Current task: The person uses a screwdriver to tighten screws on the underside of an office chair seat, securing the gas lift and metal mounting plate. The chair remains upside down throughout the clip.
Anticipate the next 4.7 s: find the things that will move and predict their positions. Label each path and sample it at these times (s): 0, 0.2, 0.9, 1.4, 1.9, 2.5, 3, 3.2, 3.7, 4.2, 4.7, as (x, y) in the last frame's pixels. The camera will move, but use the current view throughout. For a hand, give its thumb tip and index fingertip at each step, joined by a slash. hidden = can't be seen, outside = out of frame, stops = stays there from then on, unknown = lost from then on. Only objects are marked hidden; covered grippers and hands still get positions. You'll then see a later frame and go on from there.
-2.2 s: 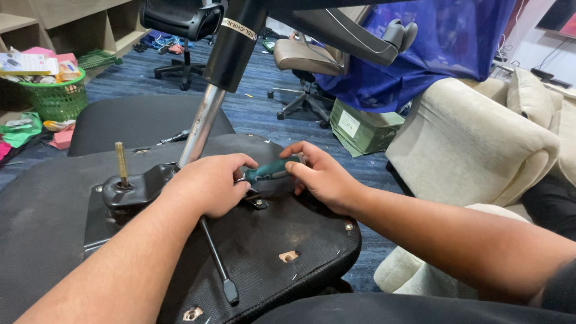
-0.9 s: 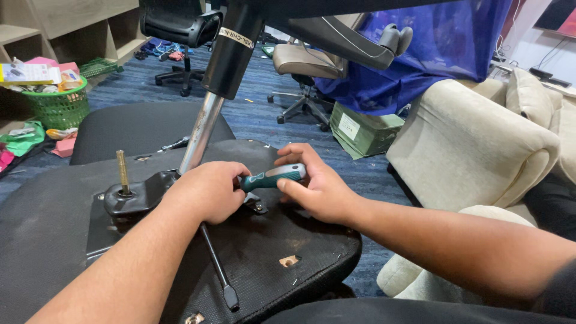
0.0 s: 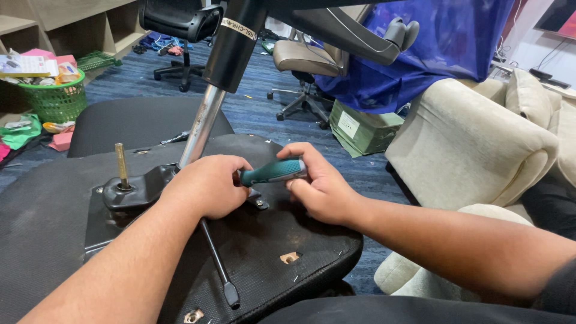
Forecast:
left hand: (247, 194)/(249, 178) (249, 194)/(249, 179) (258, 195)/(250, 181) (257, 195)/(250, 182) (255, 196)/(253, 181) (256, 197)/(252, 181) (258, 192)/(254, 175) (257, 195)/(254, 178) (251, 186)/(256, 169) stops
right hand: (291, 183)/(282, 157) (286, 170)/(277, 161) (286, 180)/(280, 157) (283, 178)/(277, 161) (282, 173)/(278, 165) (279, 170)/(276, 172) (281, 171)/(279, 163) (280, 174)/(278, 165) (284, 164)/(280, 163) (289, 177)/(281, 157) (290, 154)/(282, 163)

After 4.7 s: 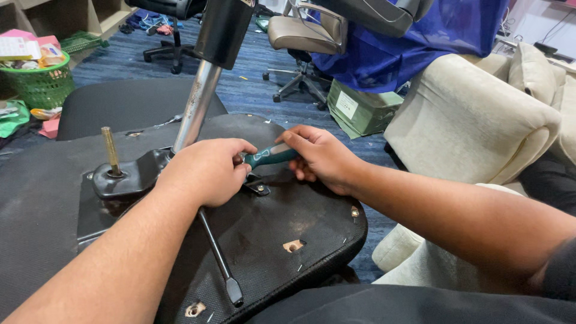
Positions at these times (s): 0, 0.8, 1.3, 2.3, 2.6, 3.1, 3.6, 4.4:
right hand: (288, 137)/(281, 146) (285, 153)/(280, 139) (284, 136)/(281, 148) (286, 151)/(280, 127) (289, 129)/(275, 145) (290, 157)/(279, 138) (294, 153)/(283, 134) (287, 132)/(275, 145)

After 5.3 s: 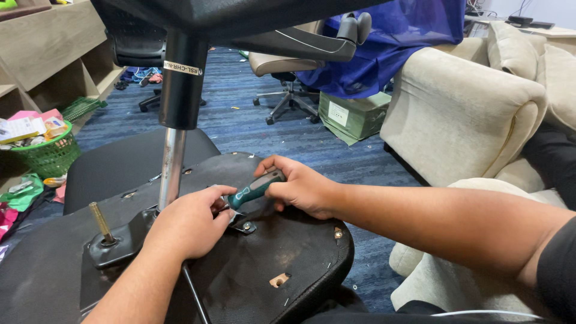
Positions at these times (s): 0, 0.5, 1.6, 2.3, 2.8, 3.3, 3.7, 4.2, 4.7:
green and gray screwdriver: (248, 193) (245, 195) (252, 171) (246, 176) (243, 181) stops
left hand: (231, 215)/(233, 192) (223, 207)/(235, 189) (232, 198)/(224, 202) (237, 196)/(233, 203) stops
right hand: (267, 193)/(256, 177) (261, 173)/(259, 181) (270, 161)/(267, 145) (260, 161)/(255, 154) (259, 171)/(253, 160) (260, 171)/(257, 162) (253, 174)/(249, 158) (260, 165)/(256, 163) (255, 166)/(252, 162)

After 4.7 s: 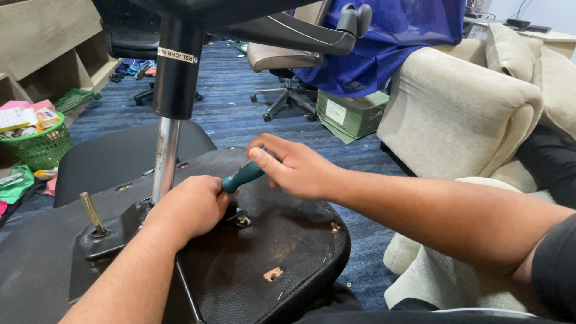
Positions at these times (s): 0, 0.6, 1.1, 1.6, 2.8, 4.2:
left hand: (231, 193)/(226, 200) (235, 194)/(226, 202) (235, 193)/(227, 202) (237, 192)/(226, 203) (238, 189)/(228, 200) (242, 187)/(226, 203)
right hand: (252, 160)/(249, 156) (253, 172)/(243, 153) (258, 173)/(246, 148) (250, 172)/(245, 154) (260, 177)/(244, 153) (258, 176)/(244, 152)

